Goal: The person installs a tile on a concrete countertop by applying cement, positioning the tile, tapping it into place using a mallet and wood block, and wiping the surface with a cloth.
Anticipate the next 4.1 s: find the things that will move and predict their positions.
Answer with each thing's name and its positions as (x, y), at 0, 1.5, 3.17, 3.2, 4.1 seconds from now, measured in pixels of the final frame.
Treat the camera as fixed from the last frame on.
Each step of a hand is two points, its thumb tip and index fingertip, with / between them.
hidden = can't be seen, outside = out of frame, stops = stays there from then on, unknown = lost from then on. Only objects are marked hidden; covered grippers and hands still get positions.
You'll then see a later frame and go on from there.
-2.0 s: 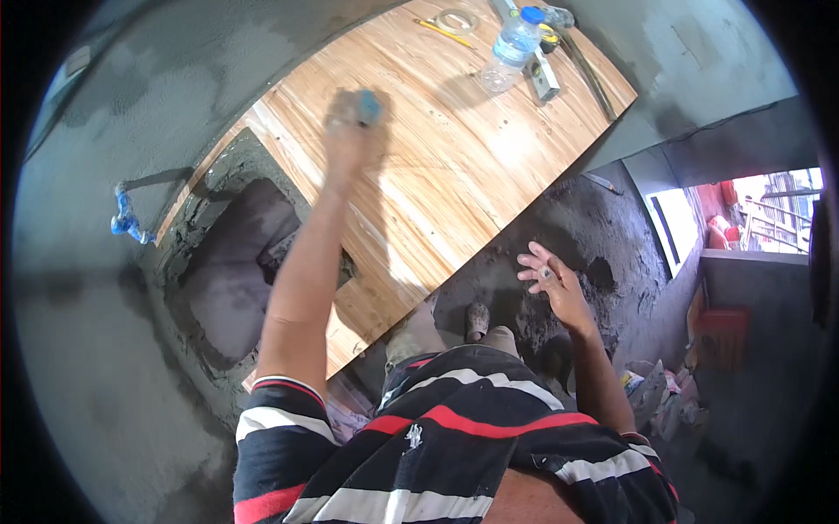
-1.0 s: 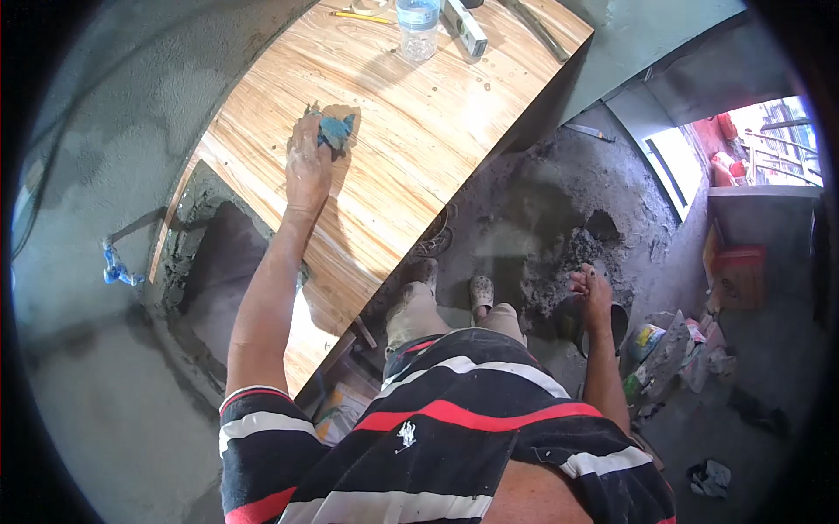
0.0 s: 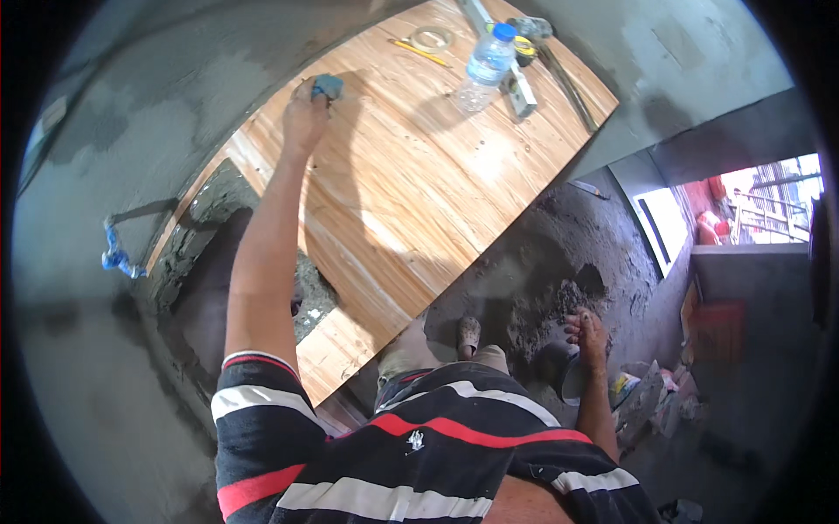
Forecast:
blue cloth: (326, 88) (387, 116) (316, 248) (318, 238) (392, 243)
left hand: (325, 94)/(321, 80) (400, 223)/(352, 211) (463, 459)/(447, 455) (468, 459)/(454, 457) (468, 447)/(459, 450)
right hand: (584, 314)/(578, 307) (387, 128)/(375, 89) (335, 273)/(313, 270) (331, 261)/(313, 254) (381, 253)/(370, 233)

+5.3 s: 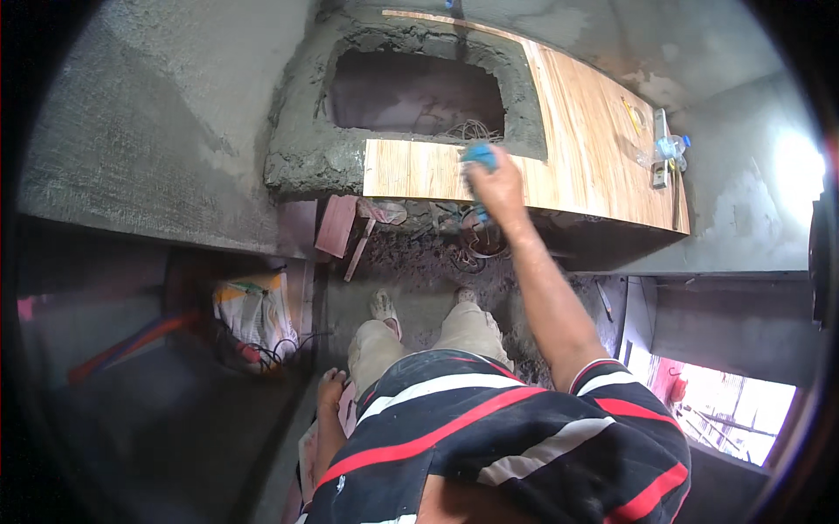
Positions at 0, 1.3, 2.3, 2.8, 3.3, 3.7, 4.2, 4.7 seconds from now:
blue cloth: (478, 162) (322, 168) (650, 222) (616, 181) (471, 202) (373, 248) (529, 166) (574, 172)
left hand: (343, 373)/(335, 369) (317, 343)/(317, 340) (356, 321)/(355, 320) (362, 318)/(357, 317) (407, 284)/(397, 273) (355, 253)/(370, 240) (426, 285)/(418, 248) (358, 316)/(344, 307)
right hand: (467, 168)/(467, 157) (328, 179)/(333, 158) (649, 217)/(655, 216) (613, 182)/(621, 178) (462, 204)/(444, 184) (385, 271)/(371, 210) (527, 178)/(539, 158) (567, 177)/(579, 168)

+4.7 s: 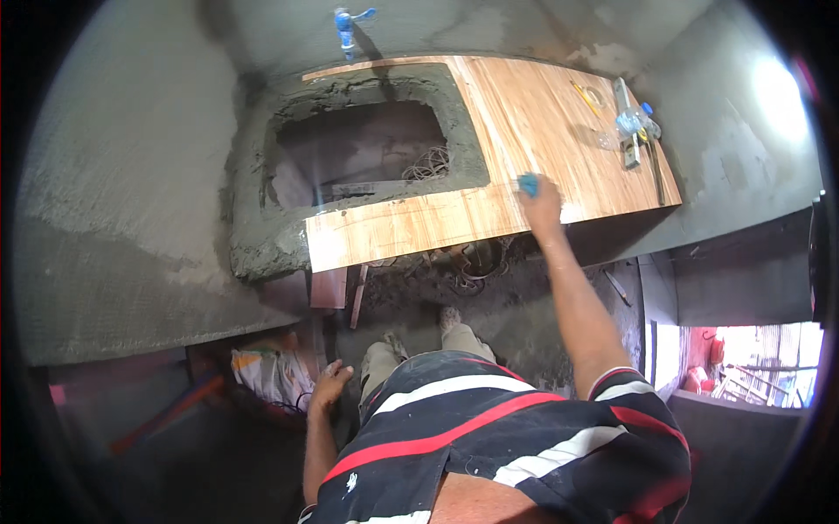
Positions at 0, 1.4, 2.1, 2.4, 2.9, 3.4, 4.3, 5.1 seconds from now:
blue cloth: (528, 185) (583, 169) stops
yellow-handled trowel: hidden hidden hidden hidden (573, 511) (573, 511) (563, 507) (529, 515)
left hand: (350, 367)/(339, 359) (434, 416)/(426, 419) (359, 362)/(359, 361) (355, 342)/(353, 334) (448, 365)/(441, 345) (498, 334)/(491, 331) (553, 453)/(550, 440) (556, 491)/(547, 493)
right hand: (520, 193)/(532, 179) (581, 179)/(586, 161) (542, 328)/(546, 321) (494, 438)/(495, 437) (511, 478)/(510, 478) (506, 516)/(501, 516) (547, 509)/(538, 510) (509, 511)/(503, 514)

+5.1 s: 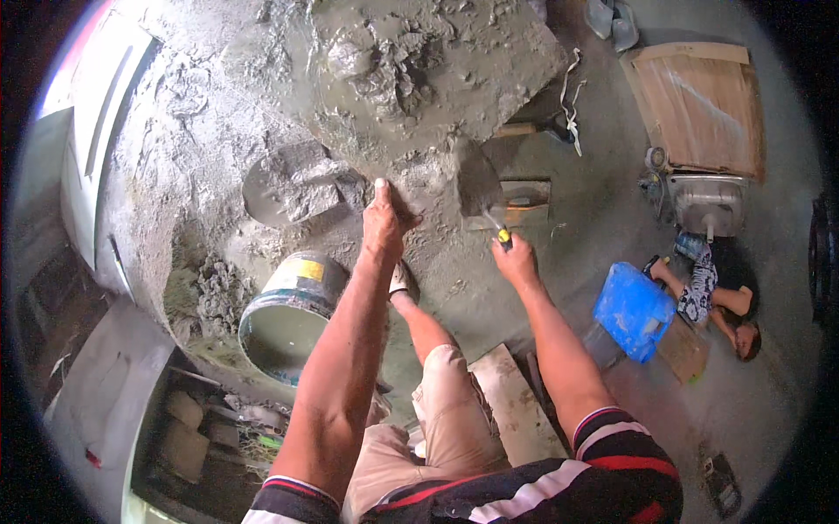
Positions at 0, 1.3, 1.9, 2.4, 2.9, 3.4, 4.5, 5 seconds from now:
yellow-handled trowel: (486, 200) (478, 263) (524, 339) (301, 428) outside outside outside outside
left hand: (373, 181)/(393, 202) (375, 180)/(398, 197) (319, 424)/(320, 412) (371, 485)/(369, 481) (388, 500)/(392, 491) (413, 509)/(417, 500) (405, 502)/(408, 496) (402, 512)/(404, 507)
right hand: (486, 244)/(499, 245) (478, 294)/(487, 296) (526, 330)/(534, 323) (309, 438)/(313, 421) outside outside outside outside

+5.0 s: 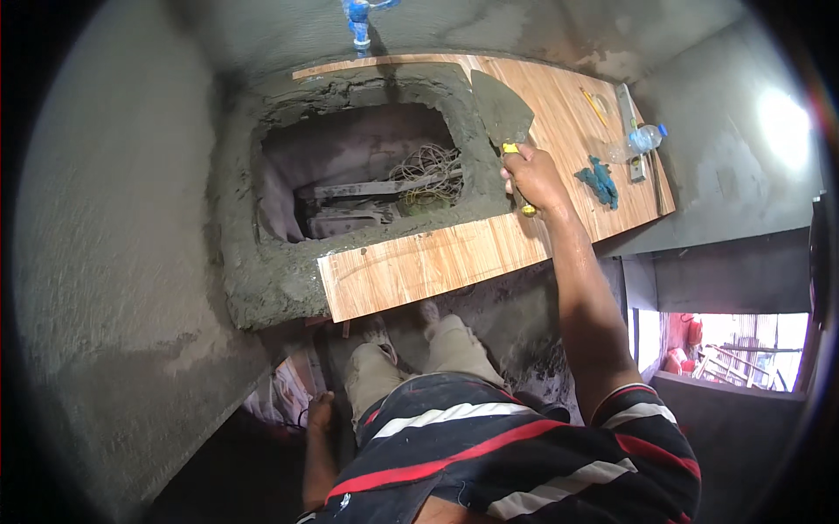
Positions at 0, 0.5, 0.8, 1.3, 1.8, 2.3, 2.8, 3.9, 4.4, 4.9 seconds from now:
yellow-handled trowel: (506, 128) (438, 101) (417, 84) (407, 90) (382, 82) (374, 90) (362, 98) (402, 88) (418, 92) (403, 93)
lump of wet cement: hidden hidden hidden hidden (323, 114) (317, 119) (314, 123) (328, 131) (323, 132) (328, 124)
left hand: (326, 394)/(329, 397) (350, 308)/(363, 286) (337, 120)/(352, 125) (323, 103)/(335, 104) (302, 110)/(314, 106) (292, 115)/(307, 111) (290, 119)/(304, 111) (305, 124)/(319, 121) (303, 122)/(317, 120) (310, 115)/(323, 114)
right hand: (500, 155)/(496, 161) (453, 123)/(452, 105) (442, 101)/(440, 88) (438, 109)/(434, 97) (418, 99)/(414, 85) (414, 107)/(407, 93) (400, 114)/(394, 100) (427, 107)/(423, 92) (442, 124)/(442, 115) (429, 130)/(430, 120)

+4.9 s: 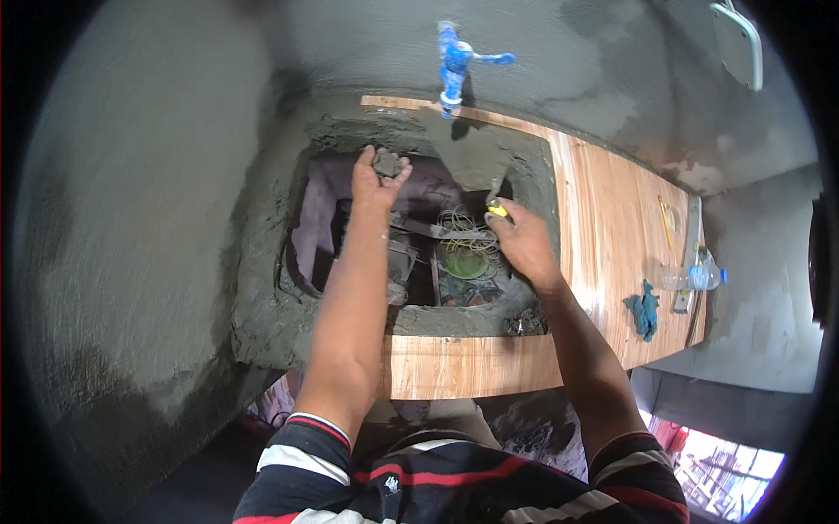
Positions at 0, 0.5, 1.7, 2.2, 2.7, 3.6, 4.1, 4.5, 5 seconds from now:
yellow-handled trowel: (478, 164) (607, 181) (608, 255) (590, 159) (568, 149) (580, 191) (614, 298) (576, 396) (508, 498)
lump of wet cement: (387, 162) (404, 176) (476, 228) (445, 295) (413, 314) (502, 266) (518, 276) (531, 326) (542, 435)
left hand: (370, 146)/(385, 149) (397, 156)/(403, 159) (484, 204)/(486, 212) (441, 266)/(454, 268) (404, 292)/(419, 288) (513, 245)/(514, 250) (521, 245)/(531, 258) (548, 308)/(547, 303) (561, 421)/(553, 429)
right hand: (494, 218)/(499, 203) (630, 229)/(632, 212) (662, 292)/(645, 271) (640, 191)/(634, 189) (618, 168)/(617, 169) (619, 211)/(626, 205) (652, 364)/(648, 332) (574, 457)/(589, 440) (482, 523)/(495, 517)

